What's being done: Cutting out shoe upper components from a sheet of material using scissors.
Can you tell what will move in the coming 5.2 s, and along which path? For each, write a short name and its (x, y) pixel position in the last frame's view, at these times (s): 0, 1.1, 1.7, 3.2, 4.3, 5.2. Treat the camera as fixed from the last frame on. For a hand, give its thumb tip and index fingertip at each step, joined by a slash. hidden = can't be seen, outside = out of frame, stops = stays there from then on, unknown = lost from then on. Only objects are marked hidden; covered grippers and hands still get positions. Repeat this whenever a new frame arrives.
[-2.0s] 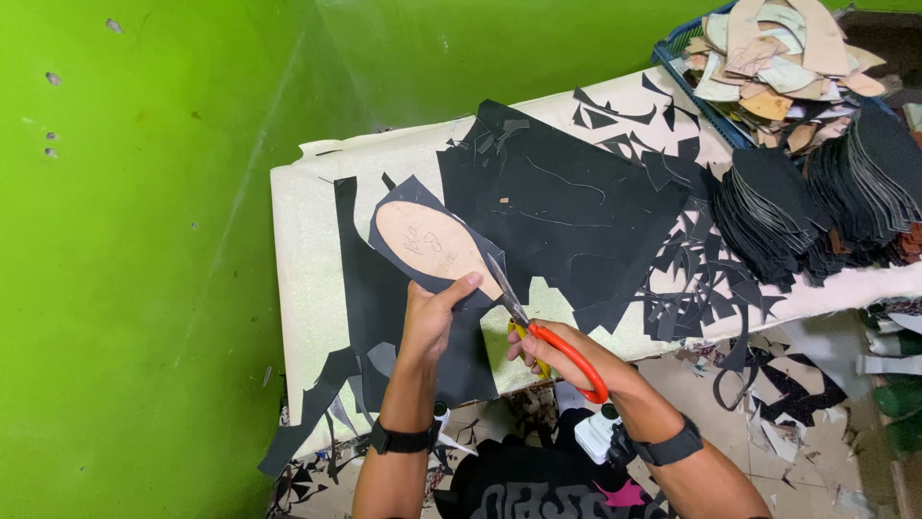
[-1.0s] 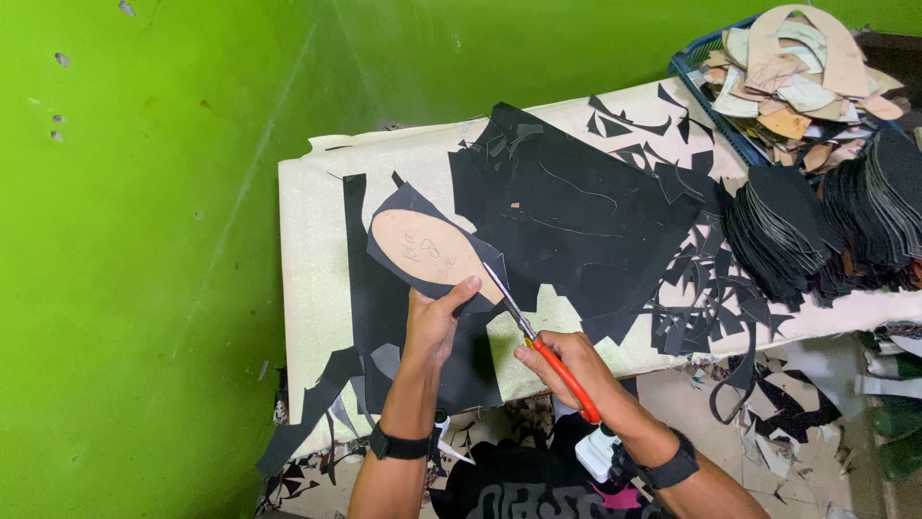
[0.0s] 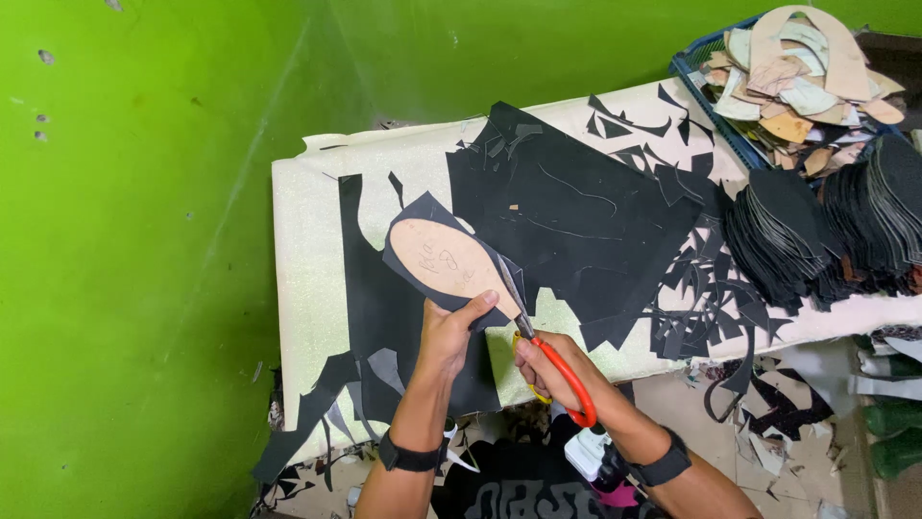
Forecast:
scissors with orange and yellow handles: (533, 342) (525, 343) (526, 334) (541, 336) (544, 343) (554, 339)
tan template with black material piece: (448, 259) (445, 265) (454, 271) (469, 284) (476, 296) (479, 301)
left hand: (493, 297)/(479, 271) (487, 300)/(478, 277) (495, 306)/(492, 294) (511, 330)/(506, 307) (510, 345)/(507, 319) (512, 355)/(511, 322)
right hand: (522, 339)/(524, 368) (512, 342)/(515, 370) (518, 325)/(500, 354) (527, 336)/(535, 364) (536, 341)/(537, 372) (539, 350)/(565, 376)

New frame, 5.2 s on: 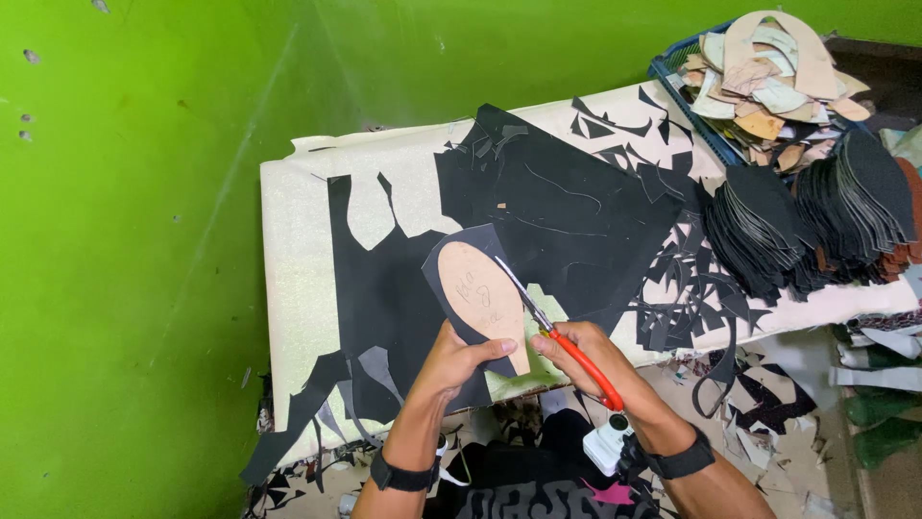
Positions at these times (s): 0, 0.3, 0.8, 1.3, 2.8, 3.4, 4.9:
scissors with orange and yellow handles: (550, 330) (552, 331) (578, 312) (595, 303) (659, 283) (656, 303) (633, 333)
tan template with black material piece: (477, 294) (474, 291) (494, 287) (523, 290) (585, 270) (568, 269) (525, 256)
left hand: (510, 345)/(509, 314) (505, 339)/(501, 309) (534, 338)/(529, 311) (541, 326)/(537, 303) (589, 260)/(576, 253) (567, 255)/(550, 251) (516, 240)/(497, 237)
right hand: (536, 340)/(562, 366) (548, 341)/(547, 361) (546, 333)/(552, 316) (564, 323)/(573, 315) (649, 304)/(670, 305) (653, 325)/(674, 320) (632, 349)/(643, 335)

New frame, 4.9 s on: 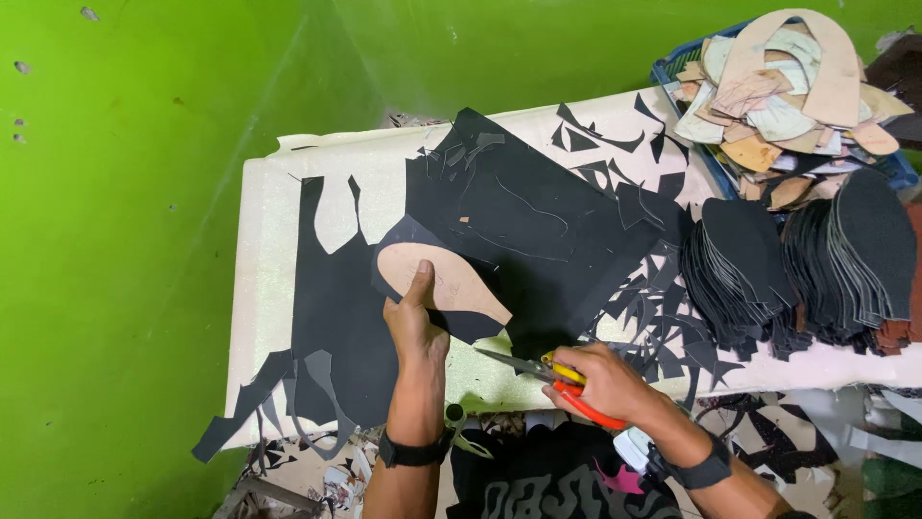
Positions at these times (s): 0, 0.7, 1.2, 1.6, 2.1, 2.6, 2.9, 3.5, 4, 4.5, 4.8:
scissors with orange and yellow handles: (550, 375) (581, 338) (563, 338) (561, 352) (568, 335) (577, 329) (562, 325) (575, 335) (552, 328) (563, 350) (553, 349)
tan template with black material piece: (438, 281) (463, 289) (467, 295) (466, 293) (473, 304) (480, 307) (481, 307) (471, 306) (476, 306) (448, 300) (456, 307)
left hand: (424, 265)/(413, 257) (453, 265)/(456, 258) (456, 272)/(464, 265) (456, 270)/(467, 266) (467, 282)/(476, 277) (475, 286)/(481, 280) (478, 286)/(479, 282) (468, 289)/(467, 278) (472, 287)/(475, 280) (442, 285)/(433, 274) (455, 293)/(445, 284)
right hand: (544, 392)/(561, 378) (555, 348)/(573, 344) (548, 350)/(566, 345) (553, 359)/(570, 351) (552, 343)/(573, 341) (554, 330)/(569, 323) (553, 333)/(564, 324) (555, 350)/(582, 343) (544, 341)/(560, 330) (558, 382)/(566, 379) (543, 377)/(550, 375)

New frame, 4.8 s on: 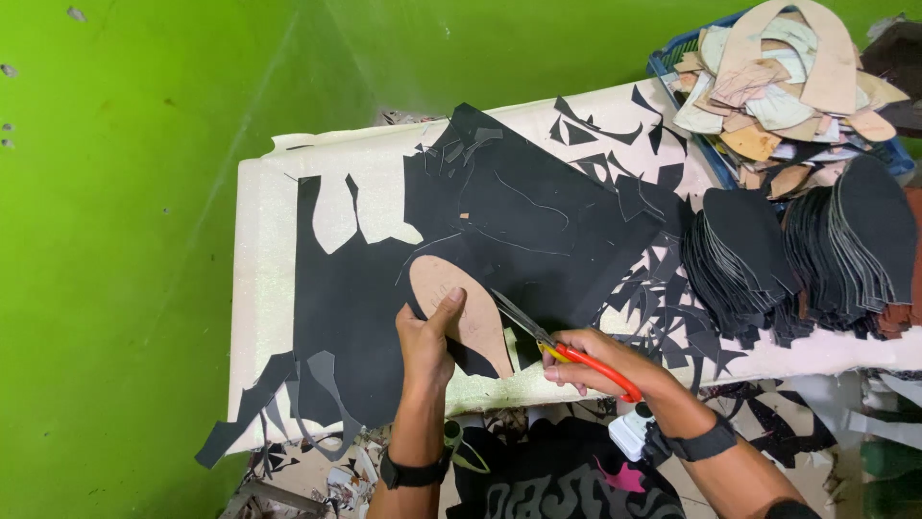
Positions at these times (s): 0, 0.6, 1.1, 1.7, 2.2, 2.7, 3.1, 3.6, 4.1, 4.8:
scissors with orange and yellow handles: (555, 346) (537, 333) (533, 333) (528, 331) (539, 321) (548, 324) (543, 325) (546, 325) (549, 325) (555, 327)
tan template with black material piece: (457, 306) (469, 312) (468, 311) (463, 309) (469, 308) (480, 314) (489, 319) (491, 326) (498, 334) (500, 345)
left hand: (455, 292)/(445, 282) (472, 300)/(466, 287) (471, 296)/(467, 287) (466, 295)/(465, 285) (473, 293)/(472, 281) (482, 298)/(471, 290) (491, 303)/(477, 296) (499, 312)/(499, 306) (506, 320)/(504, 310) (510, 330)/(510, 314)
right hand: (545, 374)/(552, 372) (521, 349)/(537, 363) (510, 353)/(543, 356) (512, 343)/(536, 363) (525, 332)/(548, 354) (530, 331)/(561, 354) (525, 331)/(546, 355) (531, 330)/(549, 355) (531, 331)/(554, 353) (540, 332)/(569, 353)

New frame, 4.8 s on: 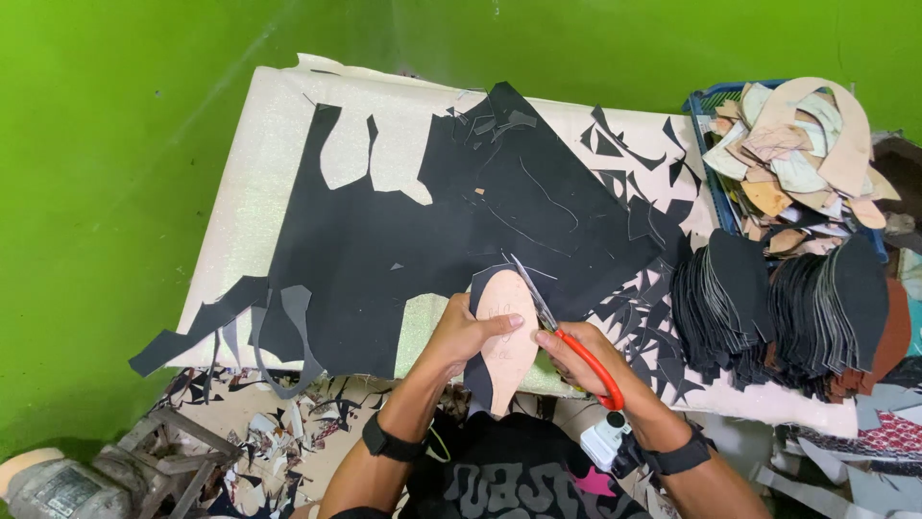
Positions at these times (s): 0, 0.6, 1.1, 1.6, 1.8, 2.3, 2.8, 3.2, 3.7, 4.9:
scissors with orange and yellow handles: (556, 332) (558, 334) (549, 337) (497, 336) (481, 335) (450, 336) (442, 332) (443, 327) (449, 326) (462, 307)
tan template with black material piece: (503, 334) (499, 341) (478, 349) (422, 349) (395, 347) (358, 346) (346, 344) (343, 338) (344, 334) (365, 328)
left hand: (518, 323)/(518, 308) (516, 330)/(511, 315) (495, 342)/(495, 324) (440, 344)/(445, 326) (412, 342)/(425, 323) (375, 348)/(390, 327) (361, 348)/(385, 325) (359, 343)/(383, 324) (360, 339)/(387, 318) (385, 341)/(388, 321)
right hand: (541, 333)/(560, 360) (539, 342)/(566, 366) (533, 348)/(555, 369) (481, 345)/(495, 362) (463, 345)/(486, 365) (429, 351)/(467, 363) (420, 353)/(456, 354) (423, 350)/(462, 354) (426, 350)/(456, 356) (420, 317)/(439, 312)

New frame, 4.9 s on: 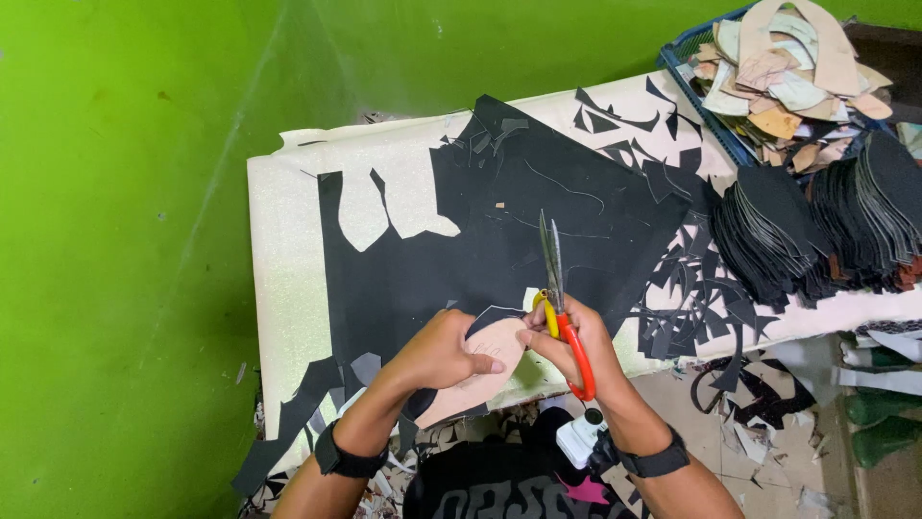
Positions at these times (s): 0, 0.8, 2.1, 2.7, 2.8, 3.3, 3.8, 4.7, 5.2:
scissors with orange and yellow handles: (559, 311) (578, 278) (590, 294) (591, 296) (588, 295) (612, 280) (654, 323) (652, 308) (651, 319)
tan template with black material piece: (474, 365) (509, 315) (466, 292) (498, 279) (502, 276) (515, 269) (512, 259) (554, 272) (558, 275)
left hand: (499, 370)/(489, 350) (500, 307)/(478, 269) (487, 299)/(478, 286) (519, 282)/(508, 274) (524, 280)/(513, 273) (533, 276)/(526, 266) (531, 263)/(513, 249) (576, 283)/(568, 269) (586, 287)/(574, 275)
right hand: (523, 335)/(537, 324) (538, 301)/(554, 295) (590, 310)/(609, 307) (606, 326)/(614, 286) (609, 322)/(610, 285) (632, 307)/(626, 293) (700, 344)/(629, 337) (678, 317)/(631, 324) (653, 343)/(648, 340)

